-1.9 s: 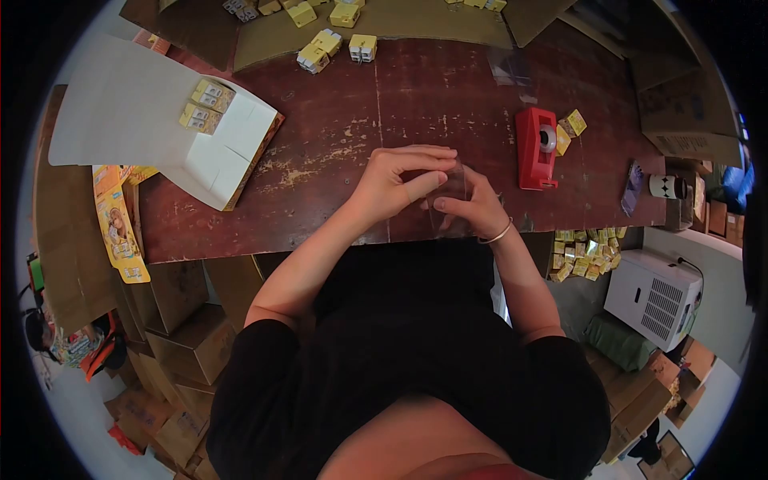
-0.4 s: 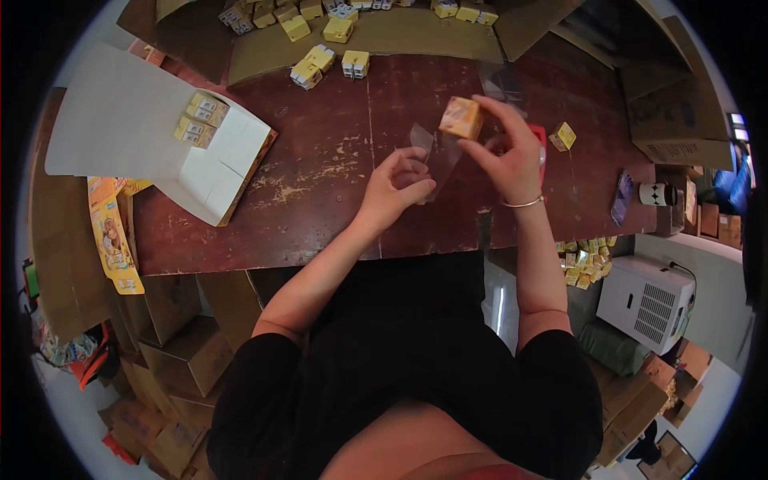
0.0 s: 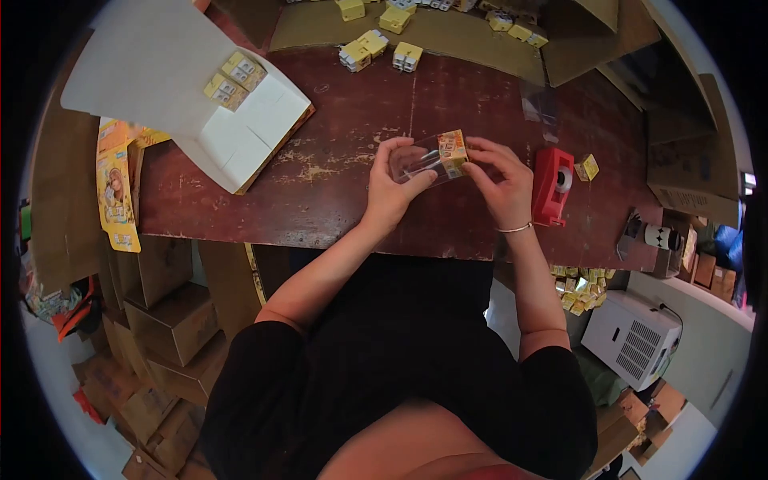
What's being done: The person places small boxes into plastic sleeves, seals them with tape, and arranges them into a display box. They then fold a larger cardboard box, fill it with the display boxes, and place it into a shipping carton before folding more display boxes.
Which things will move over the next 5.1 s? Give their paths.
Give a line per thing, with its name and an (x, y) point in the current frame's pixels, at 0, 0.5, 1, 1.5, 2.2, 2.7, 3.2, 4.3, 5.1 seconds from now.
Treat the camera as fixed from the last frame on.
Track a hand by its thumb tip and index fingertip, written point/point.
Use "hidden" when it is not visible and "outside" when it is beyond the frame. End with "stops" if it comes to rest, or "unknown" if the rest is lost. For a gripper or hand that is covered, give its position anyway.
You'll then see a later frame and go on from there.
clear plastic sleeve: (422, 162) (374, 183) (341, 179) (352, 182) (404, 187) (402, 181) (418, 180) (451, 187) (500, 219)
small yellow box: (452, 152) (358, 200) (337, 195) (349, 194) (389, 197) (387, 195) (408, 191) (455, 203) hidden
yellow mini carton pack keychain: (407, 56) (402, 58) (426, 99) (448, 143) (465, 171) (495, 157) (426, 172) (451, 180) (502, 216)
left hand: (436, 180)/(413, 137) (364, 191)/(363, 169) (331, 167)/(353, 161) (346, 160)/(365, 156) (414, 201)/(419, 174) (410, 186)/(409, 170) (427, 201)/(422, 168) (451, 181)/(456, 159) (503, 212)/(518, 199)
right hand: (467, 172)/(468, 136) (399, 87)/(408, 83) (431, 136)/(419, 115) (456, 153)/(429, 116) (468, 186)/(447, 151) (505, 171)/(486, 139) (455, 178)/(428, 157) (426, 208)/(456, 160) (469, 223)/(510, 183)

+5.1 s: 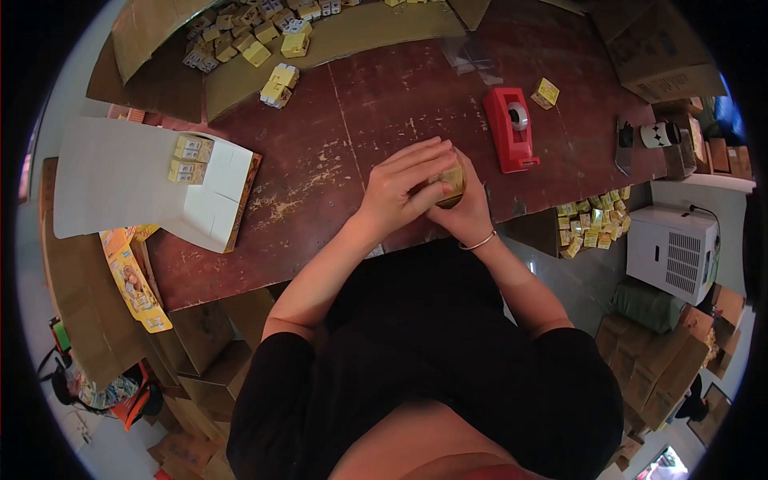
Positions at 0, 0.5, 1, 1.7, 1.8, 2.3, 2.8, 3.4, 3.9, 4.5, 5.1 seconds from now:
clear plastic sleeve: (446, 185) (487, 176) (513, 185) (483, 173) (481, 178) (480, 169) (511, 176) (458, 167) (392, 175) (180, 198) (181, 192)
small yellow box: hidden hidden hidden hidden hidden (472, 159) (513, 175) (460, 167) (387, 173) (182, 203) (188, 191)
yellow mini carton pack keychain: (450, 181) (488, 173) (515, 184) (486, 172) (484, 176) (494, 183) hidden hidden hidden (173, 199) (173, 190)
left hand: (443, 177)/(451, 158) (496, 202)/(493, 162) (512, 206)/(524, 156) (480, 186)/(484, 153) (484, 198)/(484, 161) (494, 189)/(486, 147) (511, 202)/(519, 160) (450, 176)/(451, 145) (393, 198)/(381, 171) (181, 205)/(157, 206) (189, 183)/(158, 204)
right hand: (421, 201)/(446, 145) (534, 179)/(540, 151) (537, 170)/(534, 169) (489, 185)/(484, 180) (488, 181)/(494, 167) (515, 184)/(511, 170) (531, 171)/(530, 170) (469, 176)/(464, 184) (387, 179)/(387, 156) (339, 225)/(315, 208) (473, 54)/(493, 47)

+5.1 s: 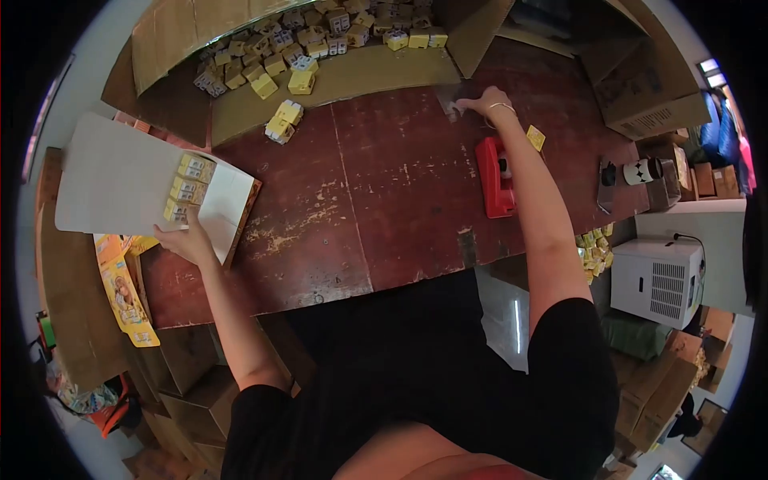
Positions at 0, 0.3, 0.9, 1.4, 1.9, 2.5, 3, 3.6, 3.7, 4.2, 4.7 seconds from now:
clear plastic sleeve: hidden (452, 105) (379, 120) (374, 182) (371, 186) (383, 212) (397, 240) (403, 243) stops
left hand: (191, 206)/(159, 222) (227, 192)/(183, 189) (337, 167)/(321, 139) (368, 169)/(366, 171) (358, 195)/(343, 170) (375, 213)/(375, 200) (394, 219)/(399, 202) (396, 223)/(400, 209) (397, 228)/(402, 212) (386, 237)/(393, 218) (393, 242)/(404, 222)
right hand: (466, 102)/(485, 95) (456, 104)/(471, 94) (399, 114)/(396, 111) (380, 196)/(377, 154) (380, 193)/(381, 158) (388, 215)/(386, 189) (388, 246)/(387, 213) (393, 259)/(389, 219) (395, 258)/(391, 218) (391, 268)/(383, 225) (393, 256)/(387, 216)

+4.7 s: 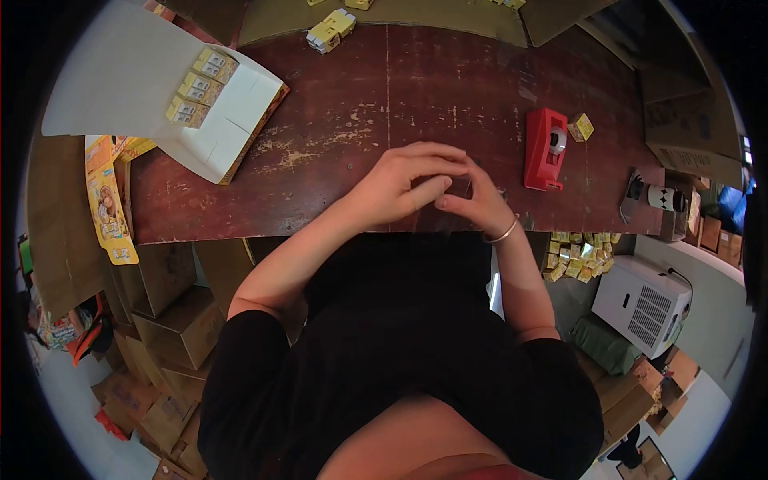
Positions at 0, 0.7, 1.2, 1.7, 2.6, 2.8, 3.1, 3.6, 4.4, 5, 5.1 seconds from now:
clear plastic sleeve: (454, 192) (430, 103) (398, 117) (404, 143) (333, 154) (310, 161) (294, 159) (357, 155) (413, 162) (419, 161) (437, 160)
small yellow box: (581, 127) (576, 128) (473, 129) (423, 119) (325, 176) (322, 185) (317, 176) (354, 179) (416, 180) (421, 181) (439, 178)
yellow mini carton pack keychain: (323, 37) (323, 37) (323, 37) (323, 37) (323, 37) (320, 44) (390, 100) (448, 136) (415, 161) (417, 152) (436, 153)
left hand: (444, 182)/(462, 165) (430, 114)/(434, 100) (406, 138)/(405, 111) (409, 169)/(396, 128) (322, 171)/(317, 151) (298, 182)/(315, 158) (283, 172)/(307, 145) (366, 167)/(366, 151) (421, 183)/(413, 136) (427, 160)/(427, 135) (441, 159)/(443, 134)
right hand: (435, 198)/(437, 154) (585, 113)/(600, 116) (479, 145)/(489, 127) (436, 138)/(421, 98) (333, 63)/(333, 57) (327, 43)/(306, 30) (400, 109)/(379, 88) (453, 152)/(429, 116) (434, 160)/(435, 165) (420, 181)/(438, 138) (416, 183)/(448, 129)

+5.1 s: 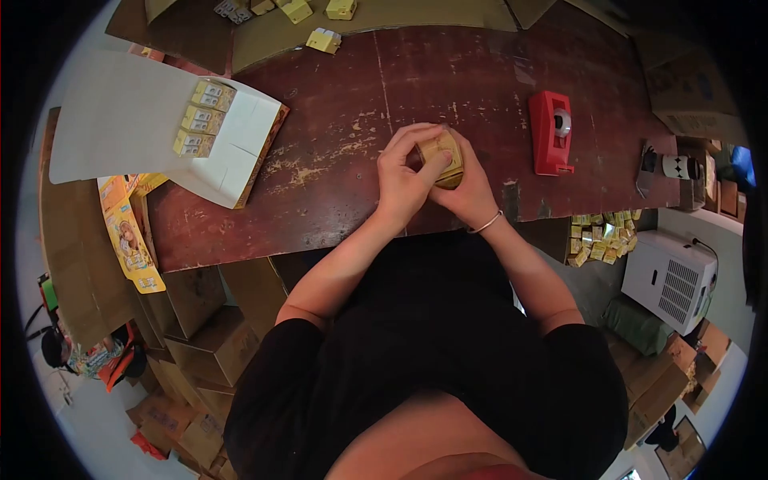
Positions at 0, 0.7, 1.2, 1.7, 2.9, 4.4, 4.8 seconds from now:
clear plastic sleeve: (440, 160) (489, 170) (508, 174) (536, 185) (516, 166) (549, 179) (514, 166)
small yellow box: (446, 178) hidden hidden hidden hidden (551, 180) (517, 166)
yellow mini carton pack keychain: (439, 152) (489, 167) (507, 172) (534, 183) (517, 166) hidden hidden
left hand: (444, 158)/(442, 133) (494, 156)/(498, 145) (509, 184)/(519, 161) (532, 205)/(540, 172) (506, 173)/(517, 146) (544, 203)/(555, 166) (506, 175)/(516, 142)
right hand: (424, 186)/(447, 127) (463, 184)/(492, 133) (477, 189)/(509, 141) (568, 173)/(571, 163) (517, 175)/(508, 177) (563, 182)/(562, 180) (527, 186)/(521, 185)

